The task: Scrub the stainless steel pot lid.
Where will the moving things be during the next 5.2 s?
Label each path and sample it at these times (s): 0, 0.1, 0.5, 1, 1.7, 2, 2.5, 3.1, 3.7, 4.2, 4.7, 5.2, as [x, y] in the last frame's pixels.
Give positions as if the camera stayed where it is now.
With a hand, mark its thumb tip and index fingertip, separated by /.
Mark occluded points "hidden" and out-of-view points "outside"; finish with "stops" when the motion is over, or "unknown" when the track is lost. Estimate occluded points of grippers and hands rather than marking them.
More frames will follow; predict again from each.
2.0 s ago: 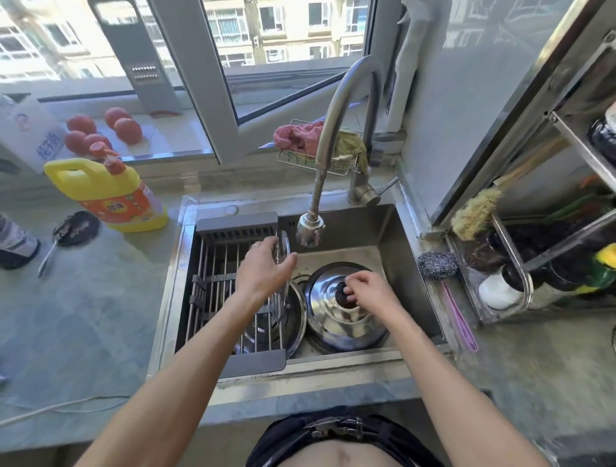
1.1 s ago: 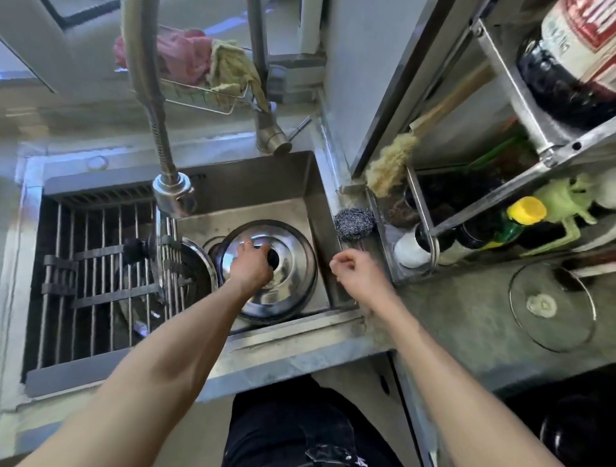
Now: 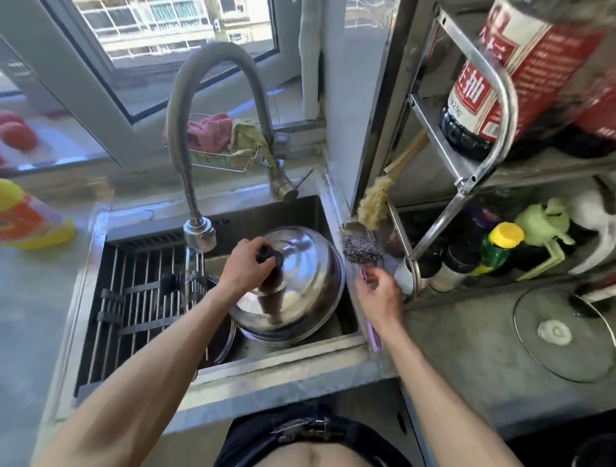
stainless steel pot lid with black knob: [282, 279] [289, 279] [298, 300] [294, 324] [298, 325] [298, 325] [297, 324] [296, 325] [296, 327] [295, 330] [293, 343] [294, 343]
steel wool scrubber with purple handle: [366, 272] [365, 274] [361, 285] [356, 309] [345, 317] [351, 311] [357, 316] [338, 340] [345, 346] [355, 350] [333, 340] [345, 323]
left hand: [271, 261]/[272, 251] [282, 265]/[281, 248] [302, 290]/[305, 270] [303, 321]/[296, 286] [305, 329]/[296, 291] [305, 328]/[296, 291] [300, 327]/[295, 292] [291, 324]/[298, 292] [290, 325]/[296, 293] [292, 327]/[296, 294] [294, 336]/[286, 318] [296, 337]/[290, 318]
right hand: [357, 275]/[356, 275] [359, 283]/[356, 279] [358, 296]/[367, 288] [362, 319]/[354, 308] [354, 324]/[348, 310] [359, 320]/[351, 303] [360, 332]/[353, 311] [343, 353]/[331, 329] [355, 355]/[343, 333] [358, 360]/[353, 338] [347, 346]/[343, 332] [350, 340]/[339, 318]

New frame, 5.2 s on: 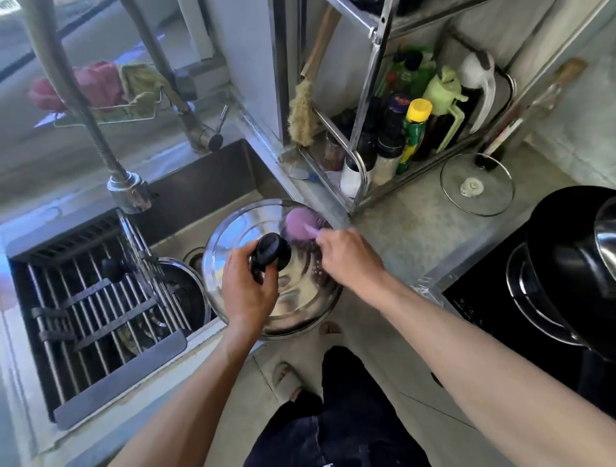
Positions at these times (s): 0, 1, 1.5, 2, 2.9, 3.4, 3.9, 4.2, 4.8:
steel wool scrubber with purple handle: [313, 231] [298, 213] [283, 218] [274, 218] [270, 199] [260, 202] [285, 191] [294, 216] [325, 241]
right hand: [323, 242]/[306, 230] [310, 219]/[302, 220] [297, 217]/[296, 221] [291, 214]/[287, 215] [284, 199]/[282, 204] [271, 199]/[273, 206] [294, 194]/[292, 199] [310, 216]/[304, 216] [336, 253]/[318, 238]

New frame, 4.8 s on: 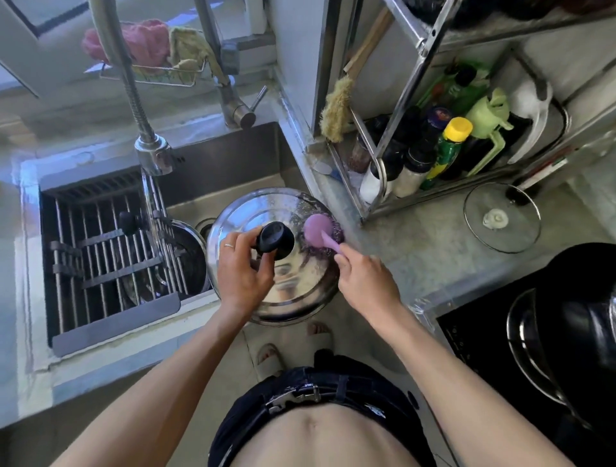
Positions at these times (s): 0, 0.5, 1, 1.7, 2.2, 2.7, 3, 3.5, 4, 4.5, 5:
stainless steel pot lid with black knob: [275, 253] [276, 254] [274, 255] [286, 249] [269, 263] [266, 265] stops
steel wool scrubber with purple handle: [329, 242] [315, 267] [324, 245] [353, 213] [304, 226] [282, 222] [298, 204] [305, 200] [302, 225] [324, 235] [301, 245]
left hand: [269, 249]/[260, 233] [269, 247]/[261, 233] [261, 248]/[258, 240] [274, 244]/[273, 213] [278, 253]/[255, 242] [274, 265]/[252, 248] [273, 264]/[251, 245] [275, 265]/[252, 245] [274, 259]/[253, 245] stops
right hand: [337, 257]/[324, 237] [336, 270]/[321, 252] [333, 262]/[323, 249] [363, 227]/[357, 230] [318, 231]/[305, 228] [305, 227]/[281, 217] [315, 211]/[305, 217] [315, 207]/[312, 217] [320, 228]/[314, 233] [337, 242]/[331, 248] [321, 245]/[316, 243]

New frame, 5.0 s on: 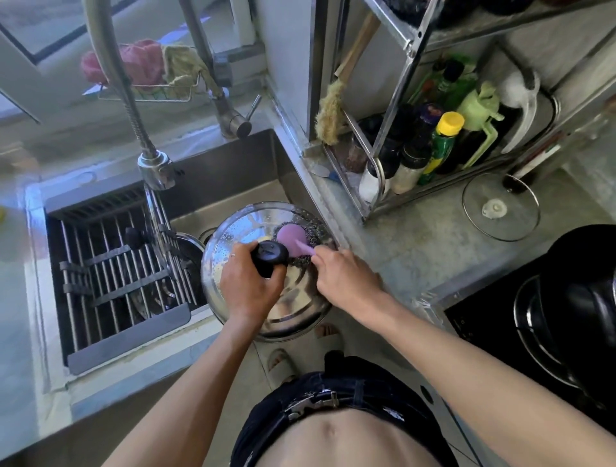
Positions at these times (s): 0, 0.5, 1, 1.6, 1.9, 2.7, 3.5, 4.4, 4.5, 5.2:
stainless steel pot lid with black knob: [270, 269] [271, 268] [271, 263] [274, 280] [274, 281] [272, 280] [271, 281] [268, 287] [273, 282] [272, 278]
steel wool scrubber with purple handle: [305, 247] [315, 256] [339, 227] [292, 240] [286, 242] [317, 227] [324, 242] [329, 231] [314, 234] [289, 238]
left hand: [278, 261]/[255, 248] [277, 262]/[257, 244] [276, 257]/[259, 243] [281, 268]/[261, 268] [286, 271]/[266, 270] [280, 268]/[259, 265] [277, 265]/[258, 263] [277, 268]/[255, 267] [281, 267]/[258, 268] [281, 263]/[253, 267]
right hand: [325, 246]/[320, 244] [330, 267]/[323, 262] [349, 238]/[344, 247] [306, 238]/[310, 249] [304, 240]/[304, 250] [326, 235]/[327, 241] [336, 251]/[334, 248] [337, 239]/[336, 247] [326, 239]/[321, 244] [309, 233]/[302, 235]

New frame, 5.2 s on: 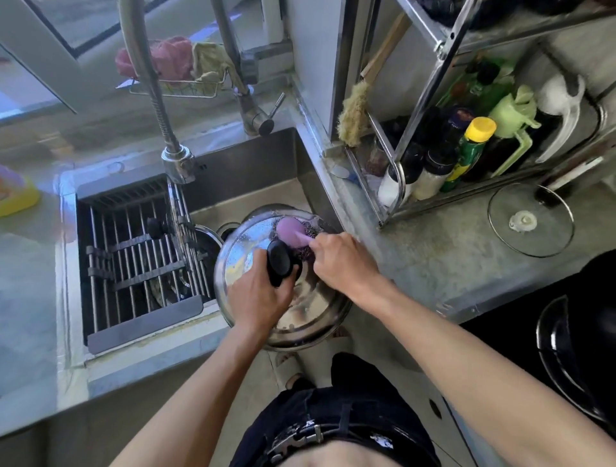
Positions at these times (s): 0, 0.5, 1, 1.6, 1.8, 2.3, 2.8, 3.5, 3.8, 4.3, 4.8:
stainless steel pot lid with black knob: [283, 277] [280, 281] [280, 281] [278, 281] [279, 281] [277, 285] stops
steel wool scrubber with purple handle: [303, 239] [314, 248] [335, 256] [324, 266] [344, 240] [300, 241] [321, 219] [333, 239] [328, 254] [334, 248] [347, 257]
left hand: [293, 263]/[266, 265] [293, 264]/[268, 267] [291, 276]/[283, 239] [295, 278]/[285, 253] [298, 273]/[277, 250] [299, 267]/[270, 259] [298, 267]/[265, 261] [295, 269]/[267, 260] [294, 273]/[269, 259] [291, 274]/[269, 260] [288, 279]/[271, 261]
right hand: [323, 235]/[316, 237] [330, 249]/[328, 255] [344, 262]/[345, 266] [334, 274]/[336, 278] [354, 248]/[353, 266] [308, 243]/[306, 249] [334, 228]/[322, 220] [338, 249]/[331, 243] [340, 264]/[332, 255] [342, 258]/[334, 273] [354, 264]/[350, 266]

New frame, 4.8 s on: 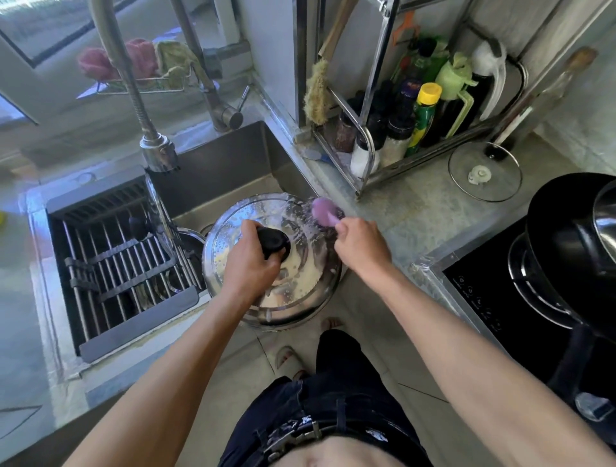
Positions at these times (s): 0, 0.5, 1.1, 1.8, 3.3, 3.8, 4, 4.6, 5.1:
stainless steel pot lid with black knob: [272, 259] [272, 259] [275, 263] [276, 264] [278, 266] [275, 265] [274, 267] [274, 266] [271, 242]
steel wool scrubber with purple handle: [333, 221] [315, 241] [296, 225] [308, 207] [334, 249] [306, 235] [282, 235] [285, 221] [316, 172]
left hand: [281, 249]/[262, 234] [276, 259]/[272, 232] [289, 246]/[268, 249] [289, 247]/[268, 248] [267, 252]/[276, 245] [269, 285]/[247, 251] [275, 291]/[247, 250] [278, 290]/[246, 246] [266, 228]/[253, 218]
right hand: [340, 224]/[336, 229] [326, 249]/[317, 243] [307, 229]/[299, 224] [321, 211]/[313, 215] [342, 251]/[331, 250] [313, 239]/[306, 239] [295, 231]/[298, 238] [298, 218]/[302, 226] [324, 174]/[321, 184]

